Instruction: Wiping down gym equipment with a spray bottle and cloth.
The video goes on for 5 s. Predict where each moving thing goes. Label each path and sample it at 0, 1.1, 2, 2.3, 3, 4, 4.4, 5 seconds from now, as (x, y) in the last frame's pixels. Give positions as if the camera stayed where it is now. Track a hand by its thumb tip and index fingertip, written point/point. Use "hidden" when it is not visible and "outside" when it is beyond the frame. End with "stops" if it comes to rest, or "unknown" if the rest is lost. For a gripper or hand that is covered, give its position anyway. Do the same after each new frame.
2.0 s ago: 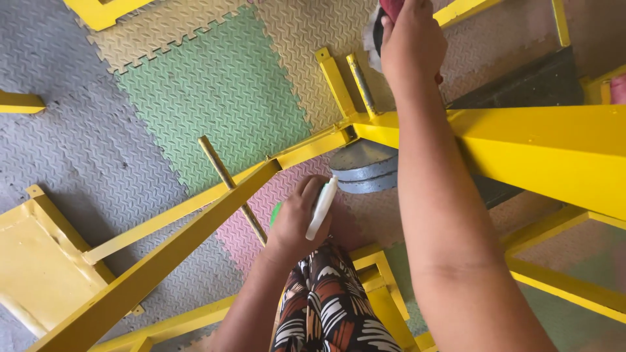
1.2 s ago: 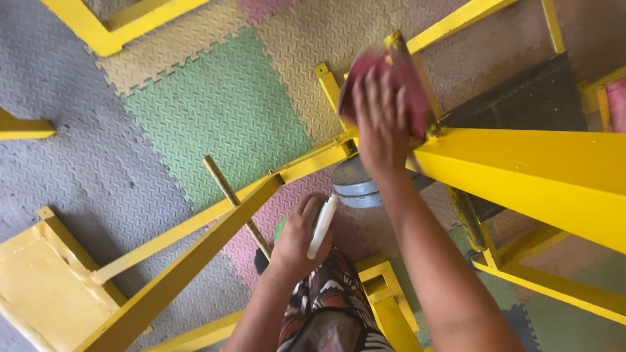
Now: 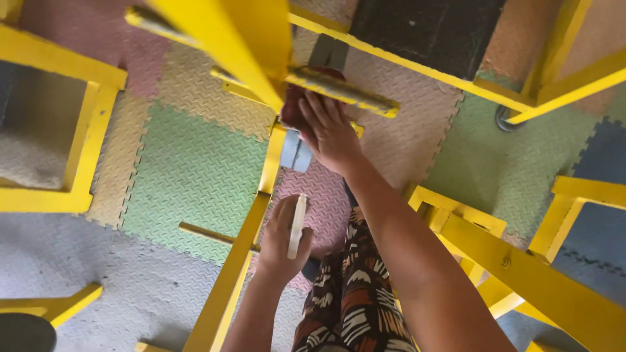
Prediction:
green spray bottle with white trigger head: (293, 231) (327, 139) (328, 201) (321, 223) (337, 225) (411, 125) (398, 67) (402, 59)
red and black cleaning cloth: (311, 101) (324, 34) (298, 138) (308, 138) (356, 163) (416, 67) outside outside
left hand: (305, 228)/(305, 200) (348, 143)/(327, 113) (329, 200)/(330, 180) (322, 225)/(325, 206) (344, 213)/(338, 190) (423, 108)/(437, 78) (417, 52)/(419, 30) (397, 44)/(377, 25)
right hand: (302, 134)/(304, 99) (327, 59)/(316, 41) (304, 163)/(288, 146) (326, 159)/(312, 150) (385, 155)/(367, 150) (464, 65)/(431, 55) outside outside

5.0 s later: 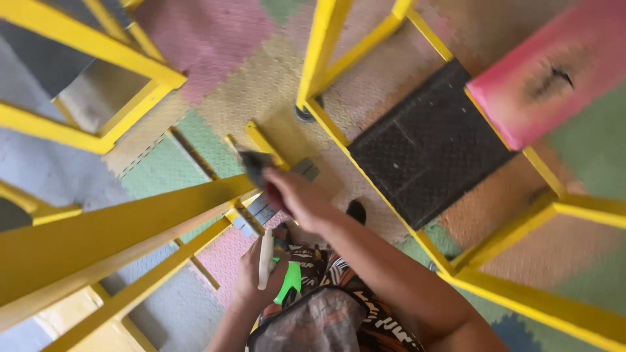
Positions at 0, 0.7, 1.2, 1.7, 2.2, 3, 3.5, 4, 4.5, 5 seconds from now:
green spray bottle with white trigger head: (279, 272) (243, 248) (263, 223) (283, 211) (285, 215) (287, 236) (290, 242) (289, 196) (289, 128) (282, 123)
red and black cleaning cloth: (259, 172) (154, 179) (205, 163) (206, 175) (215, 180) (202, 184) (215, 193) (218, 160) (166, 136) (207, 177)
left hand: (284, 258)/(281, 236) (243, 242)/(232, 220) (263, 215)/(239, 187) (282, 208)/(251, 189) (286, 208)/(250, 192) (282, 216)/(254, 204) (289, 224)/(259, 206) (291, 179)/(252, 160) (285, 121)/(252, 114) (280, 120)/(255, 122)
right hand: (272, 169)/(268, 188) (144, 179)/(116, 178) (198, 158)/(187, 150) (202, 164)/(186, 172) (201, 169)/(187, 172) (203, 214)/(184, 164) (207, 207)/(196, 176) (225, 177)/(192, 155) (145, 117)/(145, 155) (215, 169)/(212, 179)

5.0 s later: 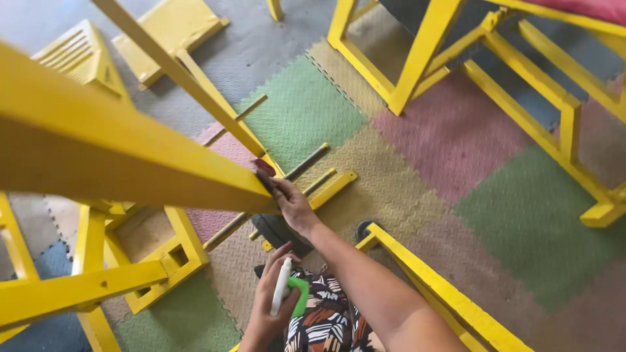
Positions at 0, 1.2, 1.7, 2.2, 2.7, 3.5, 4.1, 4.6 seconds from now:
green spray bottle with white trigger head: (291, 291) (300, 241) (294, 241) (288, 240) (291, 234) (291, 241) (290, 253) (307, 279)
red and black cleaning cloth: (267, 179) (311, 159) (274, 193) (281, 195) (295, 199) (282, 203) (285, 192) (331, 220)
left hand: (296, 287)/(297, 259) (304, 246)/(308, 226) (296, 243)/(291, 223) (289, 242)/(289, 223) (292, 238)/(293, 221) (293, 245)/(294, 225) (290, 253)/(285, 231) (316, 277)/(328, 252)
right hand: (272, 189)/(266, 182) (305, 156)/(309, 159) (294, 196)/(281, 198) (301, 211)/(290, 207) (295, 202)/(291, 196) (287, 215)/(283, 208) (303, 194)/(292, 188) (358, 227)/(335, 216)

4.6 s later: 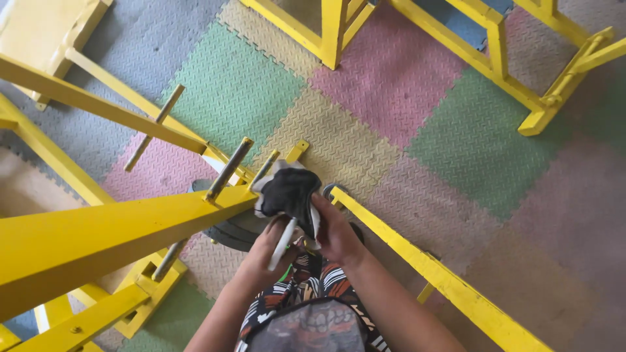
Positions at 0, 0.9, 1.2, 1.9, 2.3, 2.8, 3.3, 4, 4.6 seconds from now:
green spray bottle with white trigger head: (283, 256) (391, 244) (403, 199) (354, 103) (324, 59) (289, 9) outside outside outside
red and black cleaning cloth: (289, 196) (441, 193) (470, 180) (411, 83) (367, 20) outside outside outside outside
left hand: (292, 251)/(295, 226) (410, 238)/(426, 211) (424, 215)/(454, 195) (376, 119)/(384, 110) (345, 70)/(350, 57) (312, 12)/outside outside outside outside
right hand: (316, 195)/(292, 190) (481, 193)/(451, 177) (511, 186)/(488, 165) (442, 79)/(425, 71) (395, 8)/(380, 7) outside outside outside outside

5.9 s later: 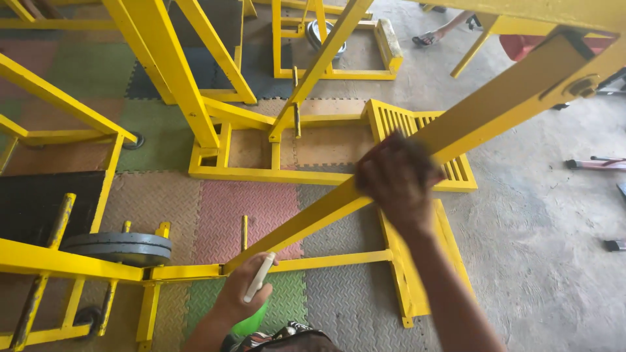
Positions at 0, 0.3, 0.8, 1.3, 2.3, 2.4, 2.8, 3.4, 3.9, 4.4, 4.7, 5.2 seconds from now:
green spray bottle with white trigger head: (252, 300) (245, 286) (222, 298) (279, 291) (412, 230) (414, 231) (407, 244) (402, 227) (400, 223) (417, 255) (409, 273) (371, 228)
red and black cleaning cloth: (397, 166) (394, 164) (322, 219) (327, 214) (592, 150) outside (408, 78) (616, 77) outside (416, 90) (327, 110) (504, 75)
left hand: (266, 287)/(273, 264) (260, 274)/(271, 253) (236, 285)/(244, 260) (287, 277)/(290, 252) (433, 211)/(450, 192) (431, 213)/(448, 194) (437, 215)/(444, 190) (416, 201)/(430, 190) (414, 198)/(428, 188) (433, 230)/(430, 198) (435, 240)/(423, 208) (386, 211)/(401, 193)
right hand: (375, 185)/(370, 163) (351, 182)/(358, 163) (306, 230)/(309, 223) (333, 242)/(319, 220) unknown

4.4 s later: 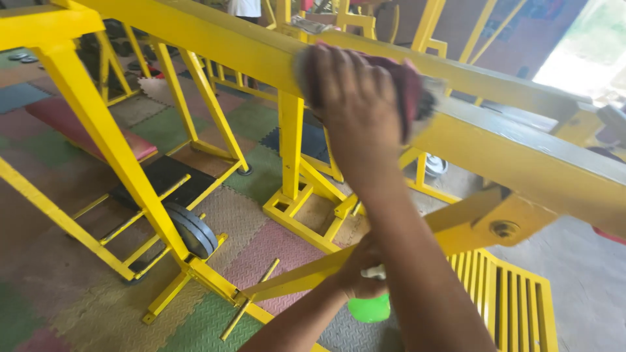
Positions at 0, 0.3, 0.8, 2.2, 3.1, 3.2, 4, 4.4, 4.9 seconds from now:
green spray bottle with white trigger head: (370, 297) (364, 333) (346, 262) (161, 151) (167, 171) (177, 169) (283, 244) (296, 263) (307, 268)
red and black cleaning cloth: (370, 88) (319, 96) (447, 105) (194, 7) outside outside (346, 51) (403, 71) (500, 130)
left hand: (397, 281)/(405, 246) (405, 311)/(408, 276) (368, 255)/(388, 242) (171, 130)/(177, 119) (179, 152)/(189, 141) (188, 151)/(199, 140) (296, 225)/(310, 215) (313, 252)/(329, 240) (324, 252)/(338, 239)
right hand: (318, 106)/(328, 43) (289, 105)/(279, 57) (431, 146)/(451, 102) (164, 13)/outside outside outside (310, 74)/(308, 17) (380, 118)/(391, 57) (455, 153)/(458, 121)

